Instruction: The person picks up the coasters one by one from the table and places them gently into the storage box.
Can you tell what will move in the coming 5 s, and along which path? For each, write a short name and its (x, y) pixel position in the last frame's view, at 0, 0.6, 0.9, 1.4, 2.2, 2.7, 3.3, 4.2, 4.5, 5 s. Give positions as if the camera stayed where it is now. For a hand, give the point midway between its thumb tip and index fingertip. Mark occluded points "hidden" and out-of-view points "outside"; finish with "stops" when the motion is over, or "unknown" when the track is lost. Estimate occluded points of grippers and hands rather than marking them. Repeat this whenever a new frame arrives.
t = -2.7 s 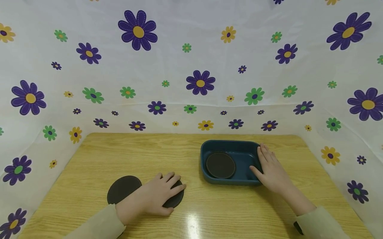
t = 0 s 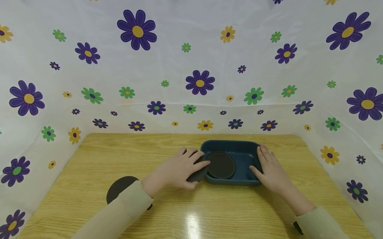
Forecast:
round black coaster: (193, 167) (207, 164) (211, 161) (219, 159) (220, 164) stops
left hand: (205, 170) (217, 168) (223, 164) (231, 162) (232, 163) (226, 164) (213, 171) (181, 183) (176, 184) (160, 188)

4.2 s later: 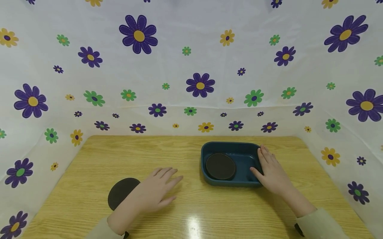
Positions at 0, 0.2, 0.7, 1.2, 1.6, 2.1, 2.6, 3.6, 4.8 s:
round black coaster: (125, 194) (125, 194) (125, 194) (125, 194) (126, 194) (126, 194) (129, 192) (145, 183) (171, 169)
left hand: (182, 184) (176, 186) (161, 190) (150, 192) (148, 193) (146, 193) (147, 191) (160, 182) (184, 171)

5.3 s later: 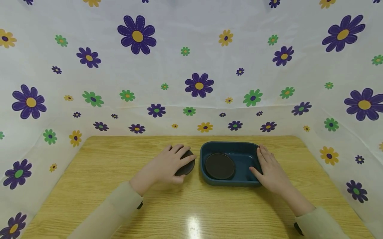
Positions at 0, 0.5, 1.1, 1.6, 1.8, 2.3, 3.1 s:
round black coaster: (180, 163) (193, 158) (210, 158) (217, 159) (218, 159) (221, 162) (220, 166)
left hand: (193, 164) (205, 161) (221, 161) (228, 162) (230, 163) (233, 165) (224, 165)

